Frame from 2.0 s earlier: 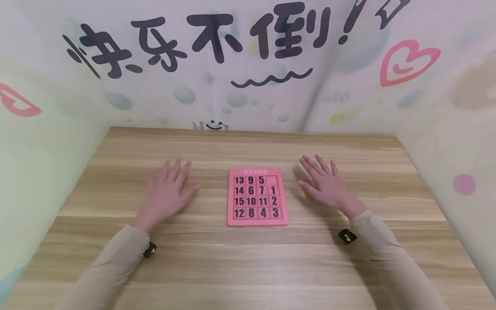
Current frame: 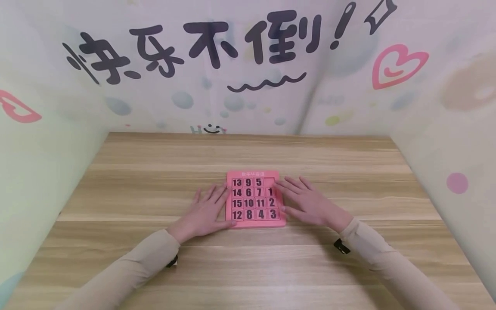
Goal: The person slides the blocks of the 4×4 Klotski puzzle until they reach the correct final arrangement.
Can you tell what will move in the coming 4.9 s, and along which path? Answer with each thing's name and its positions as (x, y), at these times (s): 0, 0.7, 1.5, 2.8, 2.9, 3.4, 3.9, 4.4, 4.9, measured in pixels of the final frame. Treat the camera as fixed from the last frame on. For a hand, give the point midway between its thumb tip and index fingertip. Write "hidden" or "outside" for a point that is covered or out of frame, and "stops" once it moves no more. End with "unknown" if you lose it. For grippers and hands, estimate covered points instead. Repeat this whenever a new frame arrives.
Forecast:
pink number 1 tile: (270, 193) (270, 192) (270, 187) (270, 181) stops
right hand: (277, 195) (276, 203) (276, 199) (273, 193) (274, 193) (272, 193) (276, 191) (281, 199) (282, 208)

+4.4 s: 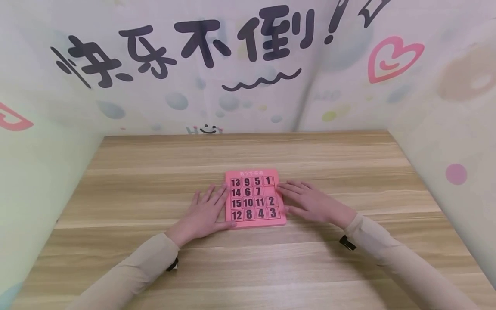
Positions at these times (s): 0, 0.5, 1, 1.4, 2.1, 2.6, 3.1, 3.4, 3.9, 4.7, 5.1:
pink number 2 tile: (271, 201) (271, 201) (271, 201) (271, 201) (271, 199) (270, 197) (270, 193) stops
right hand: (280, 198) (280, 207) (280, 215) (280, 214) (278, 211) (278, 209) (278, 205) (278, 203) (277, 203) (277, 205) (278, 211)

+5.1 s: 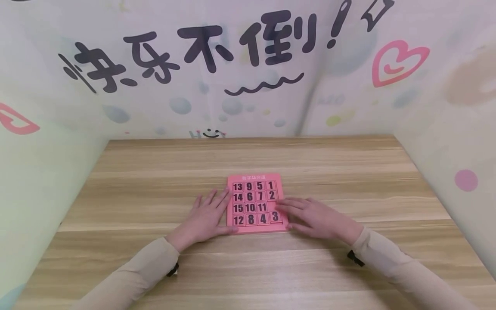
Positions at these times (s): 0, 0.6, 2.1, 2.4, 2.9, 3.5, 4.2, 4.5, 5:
pink number 3 tile: (275, 216) (275, 216) (275, 215) (274, 212) (274, 210) (274, 208) stops
right hand: (281, 216) (282, 221) (284, 229) (284, 228) (283, 224) unknown

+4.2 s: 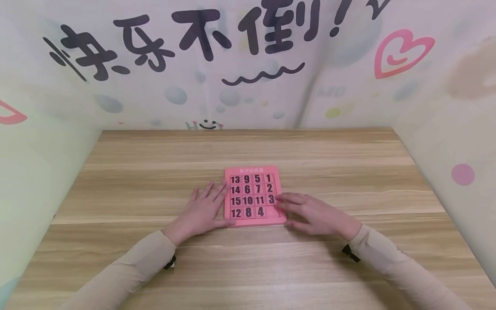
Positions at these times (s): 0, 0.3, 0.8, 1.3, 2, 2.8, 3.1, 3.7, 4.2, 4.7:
pink number 4 tile: (260, 211) (260, 211) (260, 211) (260, 211) (260, 211) (263, 211) (264, 211) (268, 212) stops
right hand: (280, 214) (279, 215) (279, 212) (276, 213) (268, 222) unknown

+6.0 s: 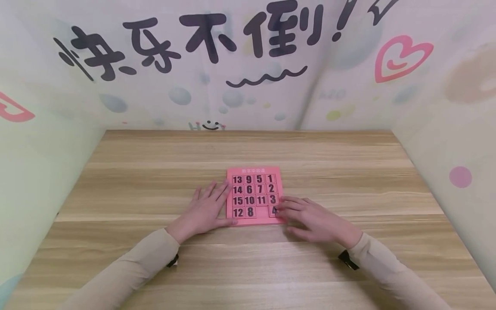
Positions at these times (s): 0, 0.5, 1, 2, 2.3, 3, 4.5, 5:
pink number 8 tile: (250, 212) (250, 212) (250, 212) (250, 212) (251, 212) (254, 212) (262, 213) (262, 213)
right hand: (280, 221) (276, 220) (269, 222) (260, 223) unknown

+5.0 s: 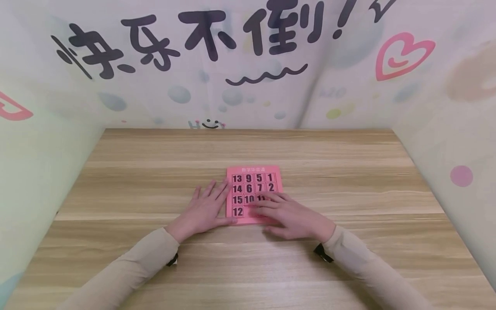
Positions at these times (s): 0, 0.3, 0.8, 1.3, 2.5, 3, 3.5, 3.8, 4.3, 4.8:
pink number 12 tile: (238, 212) (238, 212) (238, 212) (240, 212) (250, 212) stops
pink number 15 tile: (237, 200) (237, 200) (237, 200) (237, 200) (237, 200) (237, 200) (237, 201) (237, 205) (238, 212) (238, 212)
right hand: (257, 220) (251, 221) (247, 224) (250, 225) (258, 218) (245, 212) (243, 210) (243, 214) (244, 222) (245, 211)

